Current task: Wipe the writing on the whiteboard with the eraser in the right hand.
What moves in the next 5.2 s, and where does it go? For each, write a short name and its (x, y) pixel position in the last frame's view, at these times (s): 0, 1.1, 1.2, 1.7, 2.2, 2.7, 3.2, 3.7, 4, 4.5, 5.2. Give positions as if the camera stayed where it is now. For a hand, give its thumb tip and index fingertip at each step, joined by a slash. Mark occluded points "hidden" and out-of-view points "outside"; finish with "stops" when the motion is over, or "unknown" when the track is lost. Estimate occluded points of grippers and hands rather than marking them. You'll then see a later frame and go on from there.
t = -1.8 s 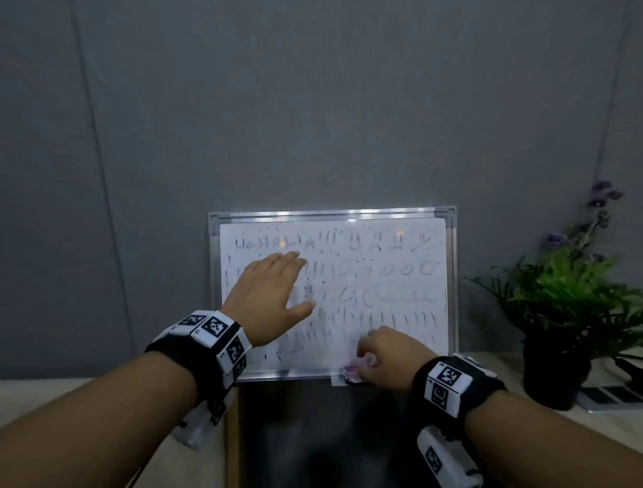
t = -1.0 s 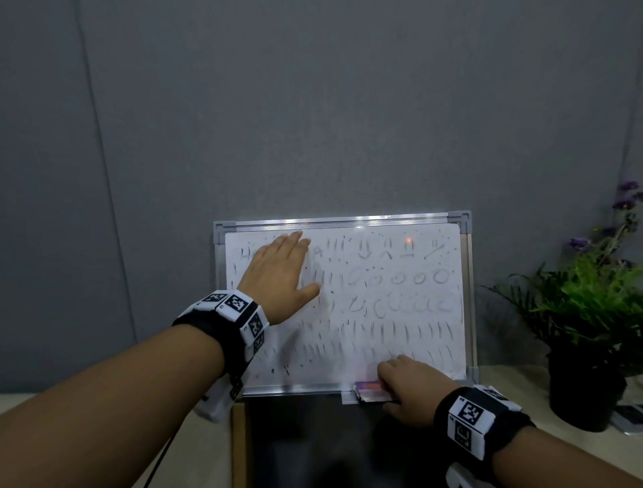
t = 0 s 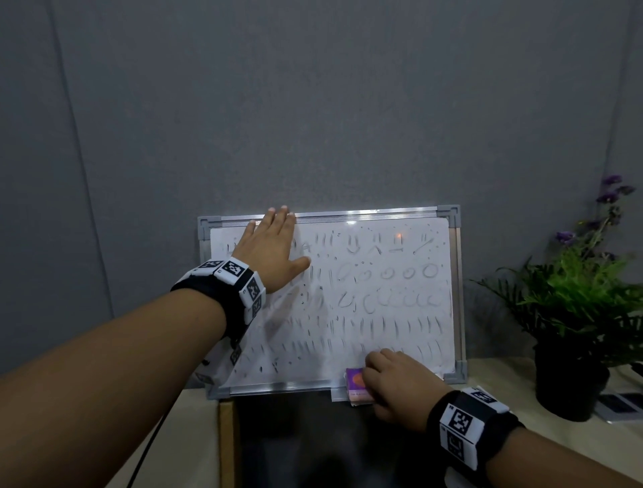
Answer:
purple and orange whiteboard eraser: (363, 385) (422, 233) (423, 234) (424, 234) (410, 234) (415, 238) (415, 239) (421, 238) (428, 236) (434, 242) (440, 246)
right hand: (371, 398)/(365, 376) (413, 253)/(421, 235) (413, 255)/(421, 235) (415, 254)/(421, 237) (402, 253)/(409, 235) (408, 258)/(411, 243) (412, 264)/(414, 237) (421, 260)/(423, 241) (425, 260)/(427, 242) (431, 263)/(433, 247) (435, 268)/(438, 252)

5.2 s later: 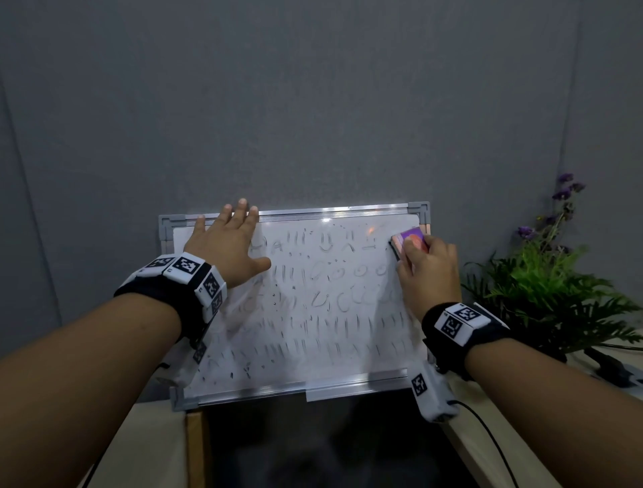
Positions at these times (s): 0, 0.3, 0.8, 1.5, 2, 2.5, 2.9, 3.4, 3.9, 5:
purple and orange whiteboard eraser: (411, 242) (405, 251) (397, 235) (382, 239) (390, 244) (382, 239) (377, 237) (370, 237) (368, 238) (356, 244)
right hand: (407, 264)/(410, 248) (401, 274)/(404, 256) (394, 257)/(396, 242) (379, 263)/(380, 245) (389, 269)/(389, 250) (383, 262)/(381, 245) (376, 261)/(374, 244) (370, 260)/(369, 246) (369, 263)/(369, 248) (352, 262)/(354, 249)

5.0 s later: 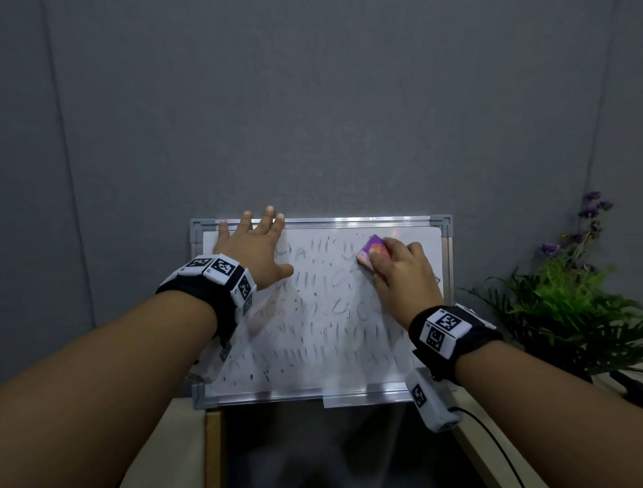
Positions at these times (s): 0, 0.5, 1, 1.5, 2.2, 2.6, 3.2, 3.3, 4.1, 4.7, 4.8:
purple and orange whiteboard eraser: (378, 254) (375, 249) (364, 244) (355, 250) (366, 263) (352, 267) (356, 251) (349, 246) (345, 257) (340, 256) (331, 269)
right hand: (374, 272)/(376, 259) (375, 269)/(374, 255) (366, 264)/(363, 250) (357, 268)/(353, 254) (368, 285)/(365, 271) (358, 287)/(352, 273) (361, 269)/(354, 259) (356, 267)/(349, 256) (345, 276)/(342, 264) (344, 276)/(341, 262) (343, 291)/(331, 275)

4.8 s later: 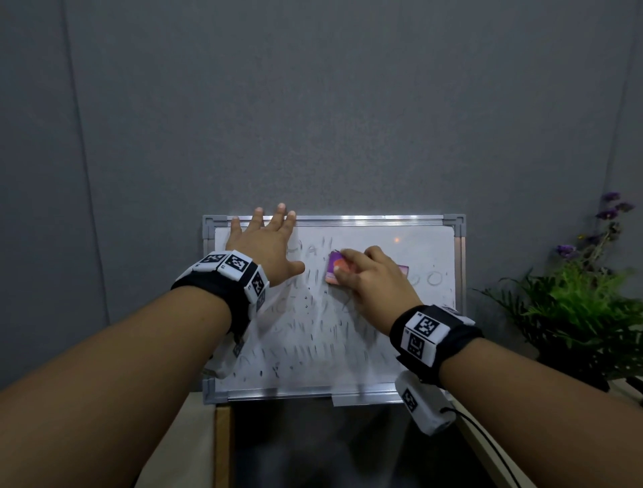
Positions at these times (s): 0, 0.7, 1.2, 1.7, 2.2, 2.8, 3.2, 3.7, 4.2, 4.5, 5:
purple and orange whiteboard eraser: (343, 268) (349, 253) (334, 263) (334, 261) (324, 262) (317, 254) (326, 254) (321, 252) (303, 246) (291, 266) (283, 264)
left hand: (304, 262)/(293, 208) (304, 261)/(293, 208) (286, 258)/(268, 205) (267, 251)/(252, 207) (267, 256)/(253, 207) (249, 258)/(252, 207) (247, 260)/(251, 208) (246, 260)/(251, 208) (243, 259)/(250, 208) (237, 258)/(248, 207) (218, 263)/(228, 209)
right hand: (354, 289)/(342, 273) (348, 275)/(345, 259) (342, 286)/(332, 269) (338, 282)/(333, 268) (324, 284)/(322, 268) (312, 271)/(313, 259) (324, 274)/(322, 258) (322, 273)/(320, 258) (299, 266)/(300, 251) (302, 283)/(288, 267) (293, 282)/(280, 267)

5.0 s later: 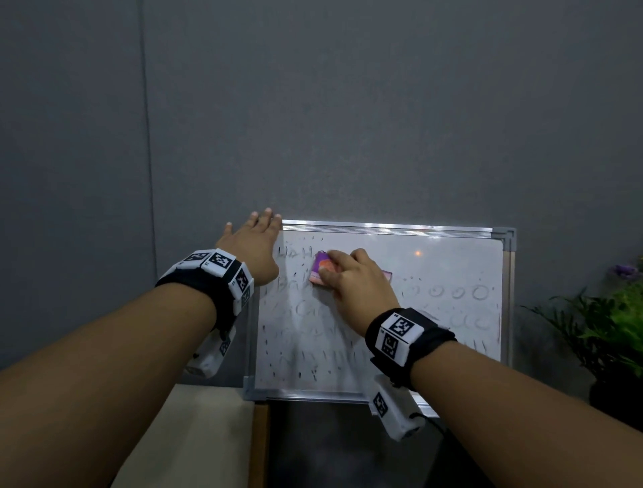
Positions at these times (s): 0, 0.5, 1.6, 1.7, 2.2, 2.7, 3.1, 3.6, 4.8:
purple and orange whiteboard eraser: (328, 269) (322, 267) (308, 246) (298, 256) (287, 260) (285, 262) (284, 270) (273, 291) (299, 273)
left hand: (265, 264)/(276, 213) (264, 263)/(276, 213) (266, 261)/(277, 214) (269, 260)/(277, 213) (276, 262)/(276, 213) (275, 259)/(277, 214) (268, 260)/(276, 213) (255, 255)/(276, 214) (252, 253)/(276, 213)
right hand: (337, 287)/(324, 271) (329, 287)/(321, 270) (306, 266)/(305, 252) (304, 273)/(298, 258) (295, 277)/(286, 264) (290, 275)/(282, 265) (283, 283)/(283, 270) (273, 300)/(275, 292) (310, 290)/(297, 277)

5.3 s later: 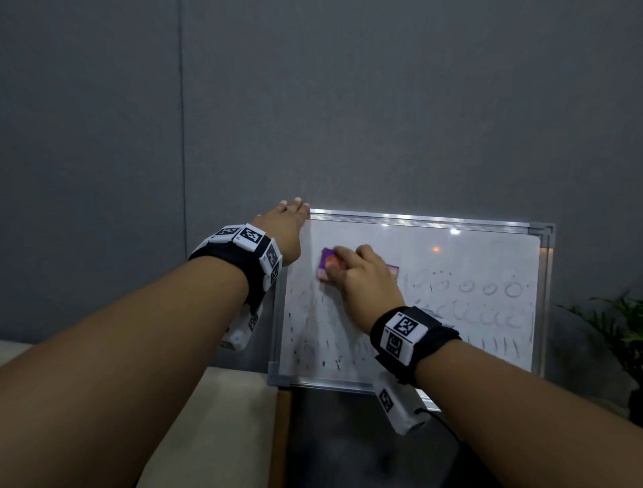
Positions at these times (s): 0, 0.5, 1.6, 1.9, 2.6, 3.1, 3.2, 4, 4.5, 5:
purple and orange whiteboard eraser: (334, 265) (343, 260) (348, 269) (351, 266) (348, 283) (362, 282) (367, 278) (373, 285) (376, 284) (386, 281)
left hand: (282, 242)/(304, 203) (307, 254)/(318, 203) (303, 248)/(323, 203) stops
right hand: (342, 288)/(332, 270) (354, 281)/(345, 263) (361, 293)/(354, 275) (360, 290)/(351, 273) (365, 305)/(351, 285) (373, 305)/(364, 289) (376, 303)/(367, 287) (383, 312)/(375, 294) (386, 313)/(379, 296) (395, 308)/(387, 294)

